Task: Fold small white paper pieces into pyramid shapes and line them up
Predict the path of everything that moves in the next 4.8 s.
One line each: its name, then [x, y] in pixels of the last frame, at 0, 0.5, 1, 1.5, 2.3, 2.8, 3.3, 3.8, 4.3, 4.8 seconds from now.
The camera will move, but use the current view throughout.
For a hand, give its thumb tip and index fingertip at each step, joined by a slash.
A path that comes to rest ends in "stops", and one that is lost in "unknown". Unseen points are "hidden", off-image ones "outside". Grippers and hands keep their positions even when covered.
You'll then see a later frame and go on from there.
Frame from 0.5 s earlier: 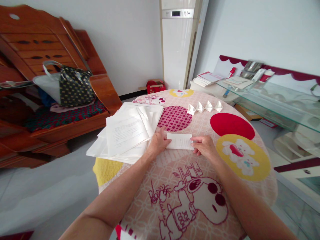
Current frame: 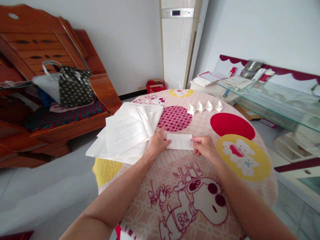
white printed paper sheet: [179, 142] [180, 142] [182, 137] [186, 155] [181, 167] [172, 154] [173, 153] [186, 140] stops
left hand: [168, 140]/[165, 127] [168, 140]/[166, 126] [170, 127]/[171, 125] [174, 136]/[182, 130] [177, 144]/[180, 145] [162, 134]/[163, 135] [167, 134]/[167, 135] [162, 126]/[164, 125] [170, 131]/[170, 132] [171, 131]/[170, 131]
right hand: [192, 145]/[189, 140] [192, 145]/[189, 141] [194, 142]/[194, 142] [194, 139]/[194, 141] [182, 148]/[189, 154] [195, 146]/[195, 152] [185, 142]/[182, 146] [195, 136]/[195, 136] stops

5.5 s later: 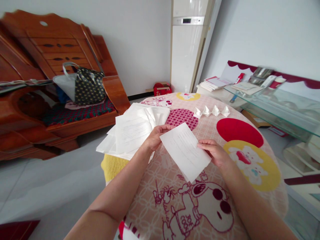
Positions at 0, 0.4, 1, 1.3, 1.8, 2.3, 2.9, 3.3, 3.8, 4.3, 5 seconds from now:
white printed paper sheet: [185, 151] [178, 162] [178, 150] [173, 160] [186, 154] [187, 163] [184, 171] [184, 171] [185, 171] [190, 168] [188, 153]
left hand: [175, 132]/[175, 130] [175, 137]/[175, 136] [170, 132]/[168, 133] [174, 139]/[172, 138] [179, 128]/[171, 133] [188, 141]/[182, 145] [187, 142]/[185, 143] [184, 140]/[185, 143] [185, 139]/[185, 142] [186, 142]/[184, 146] [182, 141]/[181, 144]
right hand: [196, 146]/[196, 148] [191, 154]/[196, 160] [197, 145]/[196, 145] [188, 150]/[191, 154] [194, 139]/[193, 134] [200, 132]/[187, 144] [190, 145]/[190, 152] [191, 145]/[184, 146] [192, 145]/[185, 147] [196, 149]/[197, 154] [203, 148]/[208, 154]

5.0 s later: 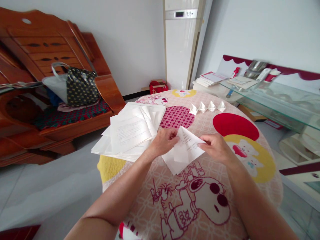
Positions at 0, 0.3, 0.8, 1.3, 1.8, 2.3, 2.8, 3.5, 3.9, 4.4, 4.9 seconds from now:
white printed paper sheet: [184, 150] [187, 146] [184, 154] [185, 155] [186, 155] [187, 154] [201, 155] [203, 154] [205, 155] [210, 155] [210, 157]
white half sheet with sparse print: hidden hidden hidden hidden hidden hidden [172, 157] [172, 157] [172, 157] [172, 155] [178, 148]
left hand: [178, 139]/[177, 141] [175, 129]/[173, 132] [175, 139]/[181, 133] [179, 143]/[179, 133] [179, 142]/[179, 133] [179, 142]/[180, 133] [179, 142]/[180, 133] [179, 142]/[180, 133] [179, 141]/[179, 133] [177, 139]/[178, 133] [167, 129]/[169, 131]
right hand: [199, 144]/[204, 150] [212, 129]/[211, 128] [200, 133]/[203, 138] [203, 136]/[204, 143] [205, 137]/[204, 142] [207, 146]/[212, 155] [210, 149]/[217, 159] [212, 160]/[212, 162] [215, 161]/[215, 163] [219, 161]/[219, 163] [219, 162]/[218, 164]

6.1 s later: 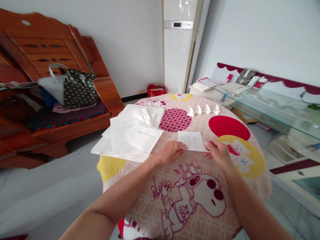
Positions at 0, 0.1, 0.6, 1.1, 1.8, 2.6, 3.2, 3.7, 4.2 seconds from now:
right hand: [204, 143]/[203, 145] [207, 142]/[205, 144] [198, 145]/[200, 149] [200, 145]/[203, 152] [200, 146]/[204, 152] [200, 145]/[203, 152] [200, 145]/[203, 151] [201, 143]/[202, 148] [194, 154]/[193, 157]

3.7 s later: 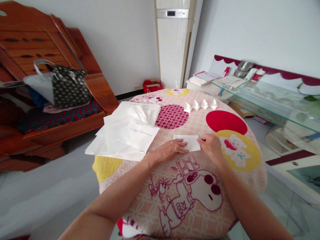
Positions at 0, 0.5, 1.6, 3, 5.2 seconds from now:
white printed paper sheet: [187, 143] [187, 142] [186, 142] [184, 142] [177, 145]
left hand: [179, 152]/[187, 153] [177, 152]/[187, 153] [178, 155]/[183, 156] [178, 149]/[178, 150] [172, 143]/[174, 138]
right hand: [198, 139]/[200, 145] [191, 150]/[190, 153] [192, 149]/[191, 151] [189, 151]/[189, 152] [187, 147]/[184, 150]

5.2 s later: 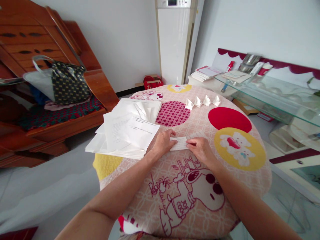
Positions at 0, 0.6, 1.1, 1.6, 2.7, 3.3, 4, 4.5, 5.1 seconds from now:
white printed paper sheet: [178, 143] [178, 143] [179, 143] [181, 143] [182, 143] [180, 143] [179, 143] [185, 139] [183, 140]
left hand: [173, 141]/[175, 135] [174, 140]/[175, 136] [174, 140]/[174, 134] [179, 142]/[181, 143] [178, 148]/[180, 142] [176, 151]/[182, 143] [177, 143]/[182, 133] [178, 144]/[180, 151] [177, 150]/[181, 149]
right hand: [188, 145]/[185, 148] [188, 144]/[184, 145] [188, 144]/[188, 150] [188, 144]/[187, 148] [193, 146]/[186, 141] [187, 147]/[186, 140] [188, 145]/[187, 145] [195, 143]/[189, 142] [194, 138]/[191, 133]

